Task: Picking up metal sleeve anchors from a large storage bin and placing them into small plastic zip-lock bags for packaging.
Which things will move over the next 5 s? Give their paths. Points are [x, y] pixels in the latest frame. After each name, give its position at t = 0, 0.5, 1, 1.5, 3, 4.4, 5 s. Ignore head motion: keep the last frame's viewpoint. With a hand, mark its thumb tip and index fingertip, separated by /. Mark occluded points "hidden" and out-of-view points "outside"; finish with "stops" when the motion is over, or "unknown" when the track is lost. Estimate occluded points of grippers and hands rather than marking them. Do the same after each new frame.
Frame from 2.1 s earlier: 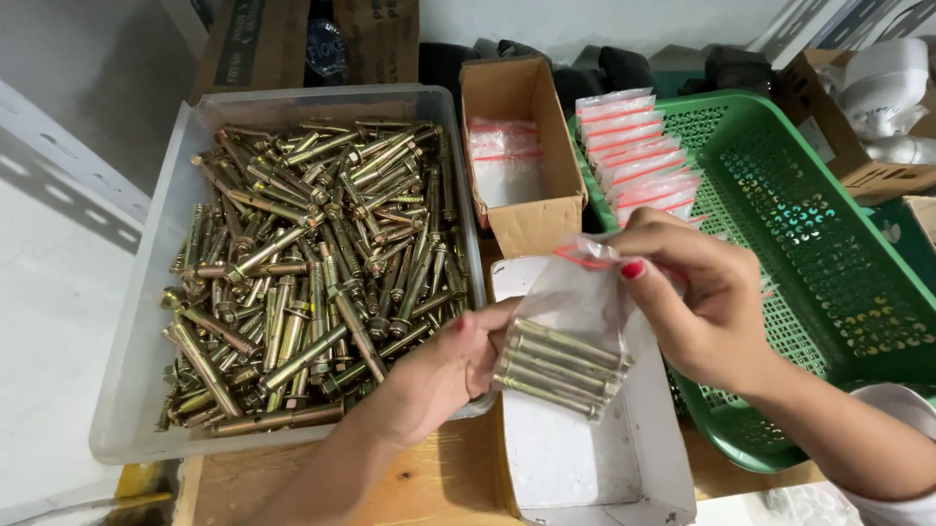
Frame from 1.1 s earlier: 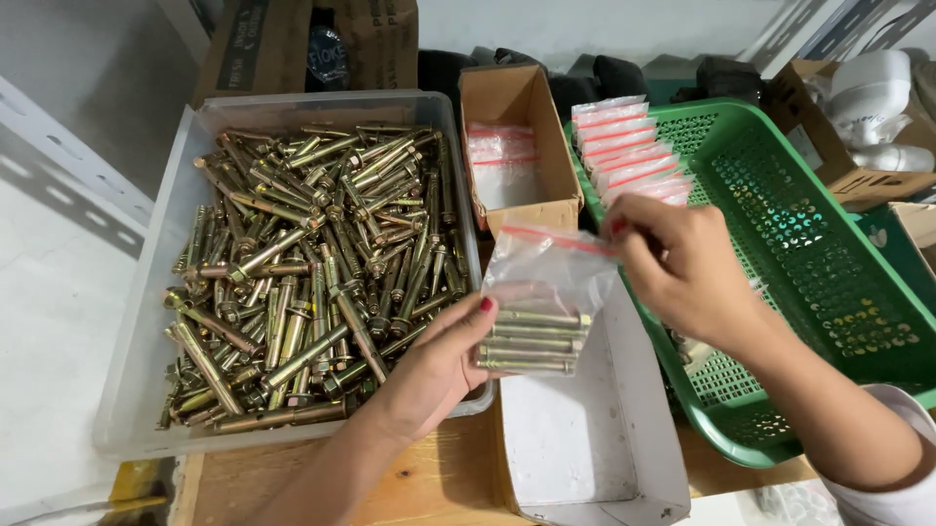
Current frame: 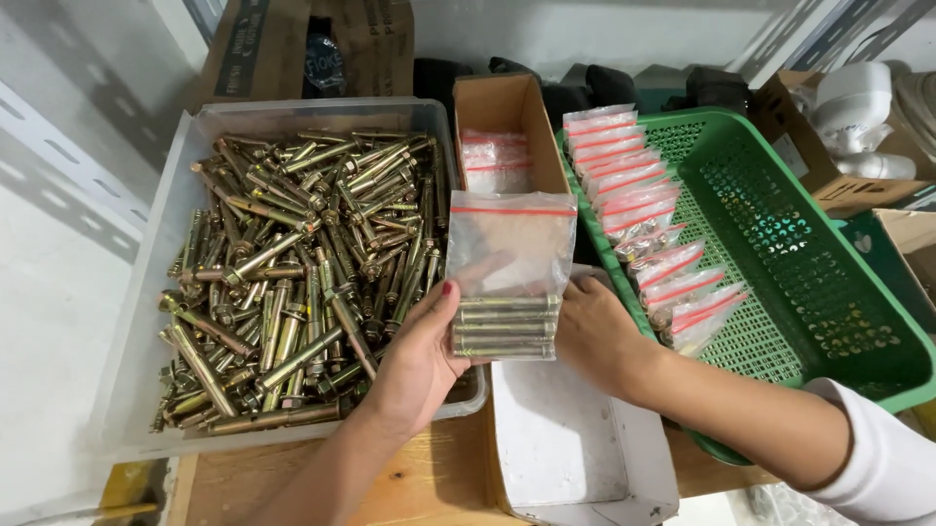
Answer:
clear zip-lock bag of sleeve anchors: [509, 281] [511, 278] [550, 302] [552, 304] [545, 342] [558, 330] [500, 333]
gold metal sleeve anchor: hidden hidden [645, 210] [620, 246] hidden hidden hidden
left hand: [456, 285]/[507, 257] [457, 284]/[508, 256] [492, 315]/[543, 290] [494, 311]/[546, 290] [525, 351]/[536, 325] [510, 339]/[515, 335] [459, 303]/[476, 300]
right hand: [565, 325]/[550, 326] [583, 258]/[558, 255] [685, 195]/[673, 186] [646, 223]/[667, 189] [607, 321]/[559, 318] [578, 320]/[574, 299] [568, 331]/[567, 314]

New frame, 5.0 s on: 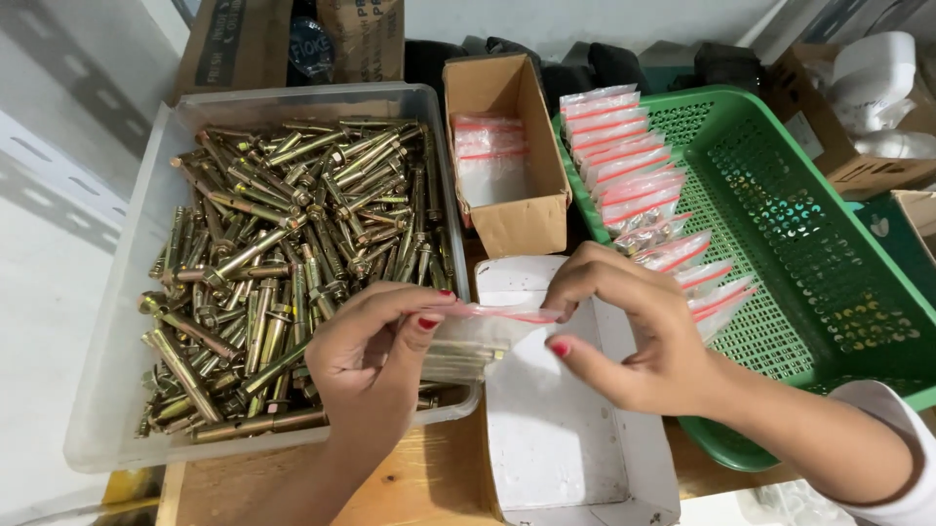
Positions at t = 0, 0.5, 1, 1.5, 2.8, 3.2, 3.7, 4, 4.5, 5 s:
clear zip-lock bag of sleeve anchors: [480, 339] [492, 346] [506, 324] [508, 327] [506, 330] [512, 335] [506, 352] [507, 366] [512, 373] [513, 374]
left hand: [436, 307]/[455, 303] [434, 339]/[458, 324] [450, 312]/[472, 302] [452, 325]/[474, 313] [447, 324]/[449, 322] [471, 340]/[475, 328] [486, 355]/[478, 351] [498, 359]/[495, 355] [502, 361]/[505, 368] [513, 367]/[512, 376]
right hand: [552, 337]/[552, 317] [565, 323]/[555, 319] [578, 293]/[576, 294] [580, 296]/[578, 297] [582, 301]/[578, 301] [566, 310]/[560, 306] [571, 328]/[559, 322] [547, 360]/[537, 348] [549, 368]/[540, 353] [540, 378]/[535, 362]

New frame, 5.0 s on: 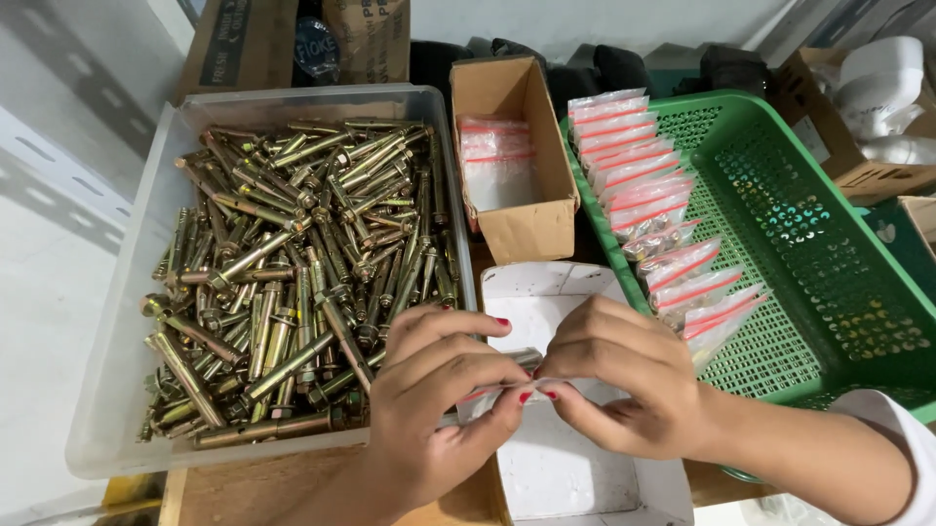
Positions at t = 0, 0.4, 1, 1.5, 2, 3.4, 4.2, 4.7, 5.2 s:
clear zip-lock bag of sleeve anchors: [521, 383] [518, 360] [520, 355] [686, 399] [861, 414] [732, 369] [737, 334] stops
left hand: [520, 376]/[520, 385] [502, 358]/[481, 383] [486, 345]/[461, 356] [663, 408]/[620, 401] [848, 404]/[842, 404] [703, 359]/[697, 352] [408, 321]/[418, 310] [223, 372]/[248, 365] [214, 282]/[226, 252]
right hand: [548, 387]/[543, 371] [555, 362]/[603, 355] [543, 355]/[548, 329] [733, 354]/[703, 378] [903, 369]/[876, 377] [767, 332]/[754, 315] [477, 329]/[457, 316] [351, 343]/[315, 335] [368, 335]/[365, 320]

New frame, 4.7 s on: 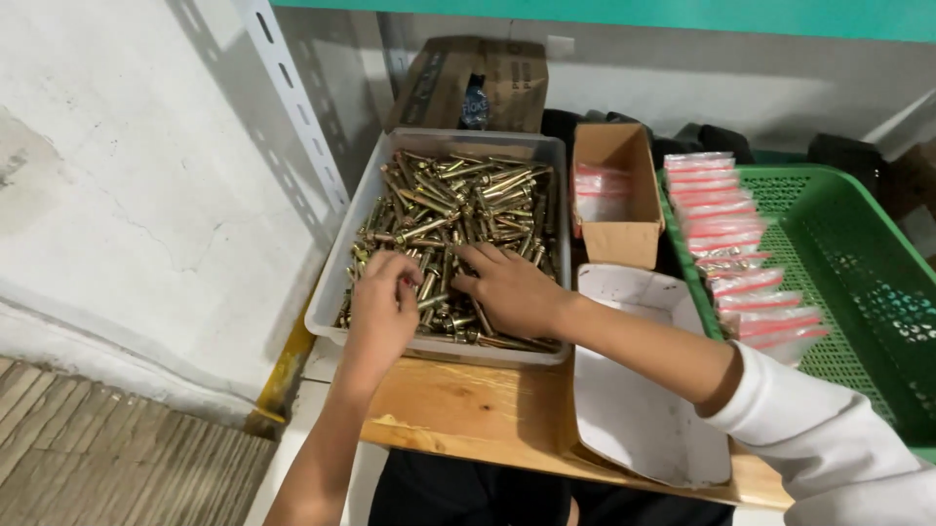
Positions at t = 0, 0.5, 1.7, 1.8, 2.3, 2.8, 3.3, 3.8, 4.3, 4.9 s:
left hand: [405, 285]/[421, 284] [399, 239]/[409, 223] [412, 263]/[428, 253] [417, 265]/[427, 259] [427, 249]/[428, 250] [480, 297]/[488, 282] [466, 270]/[471, 259] [472, 274]/[473, 245] [478, 274]/[476, 217] [480, 243]/[491, 233]
right hand: [481, 292]/[458, 282] [489, 295]/[487, 286] [521, 270]/[515, 256] [522, 269]/[514, 259] [501, 239]/[481, 228] [517, 256]/[506, 250] [509, 265]/[500, 257] [511, 277]/[501, 269] [505, 241]/[508, 245] [515, 234]/[500, 227]

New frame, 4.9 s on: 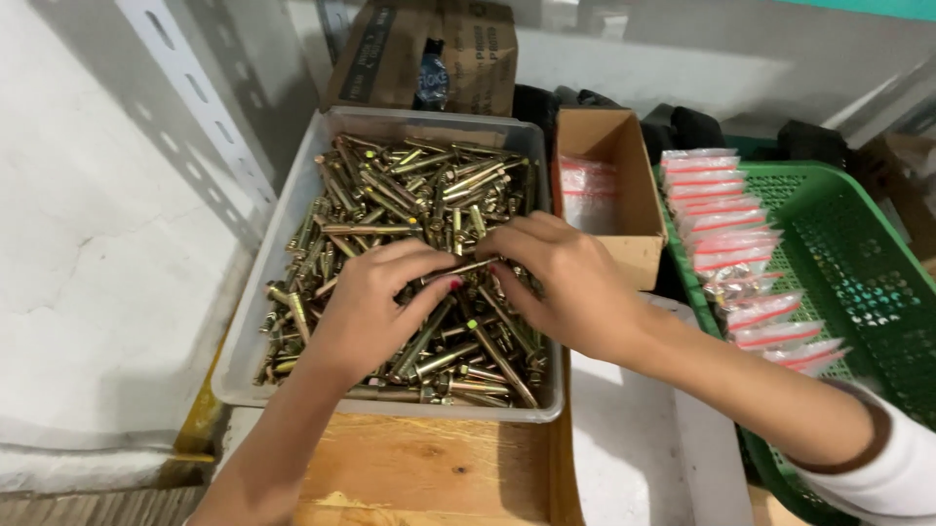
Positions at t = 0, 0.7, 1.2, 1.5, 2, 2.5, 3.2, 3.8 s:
gold metal sleeve anchor: [462, 269] [544, 314] [585, 336] [605, 347] stops
left hand: [453, 277]/[467, 262] [625, 352]/[637, 357] [607, 337]/[623, 326] [528, 270]/[540, 260] [471, 259]/[493, 247] [444, 270]/[474, 254] [442, 280]/[463, 254] [443, 282]/[453, 260]
right hand: [500, 268]/[481, 260] [626, 364]/[643, 355] [614, 357]/[626, 349] [609, 365]/[619, 337] [581, 298]/[573, 288] [484, 304]/[470, 293] [491, 256]/[497, 241] [477, 291]/[492, 276]

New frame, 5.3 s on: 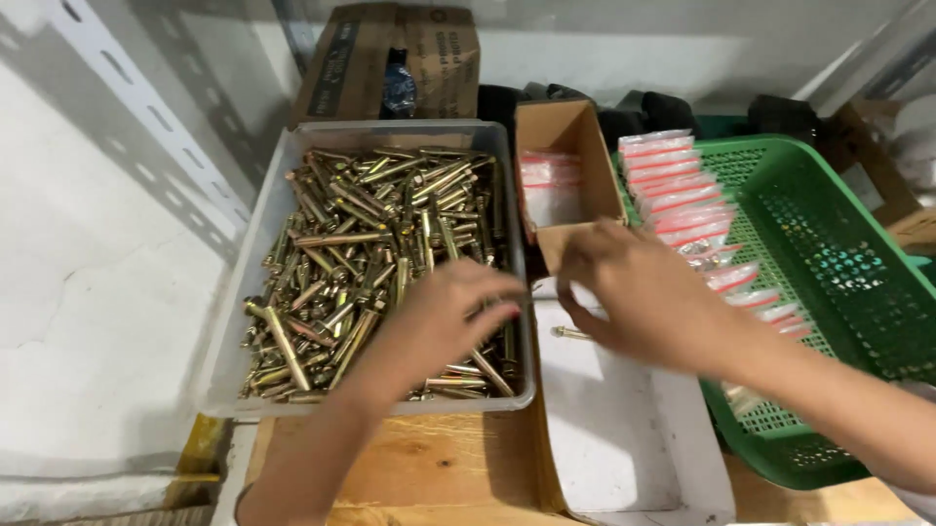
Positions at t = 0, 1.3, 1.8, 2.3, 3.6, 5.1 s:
left hand: [509, 311]/[522, 294] [415, 318]/[419, 299] [417, 305]/[417, 300] [414, 308]/[416, 286] [574, 354]/[576, 343] [449, 346]/[436, 323]
right hand: [574, 312]/[570, 289] [464, 290]/[447, 291] [465, 298]/[442, 297] [451, 305]/[433, 287] [632, 370]/[629, 378] [493, 336]/[490, 320]

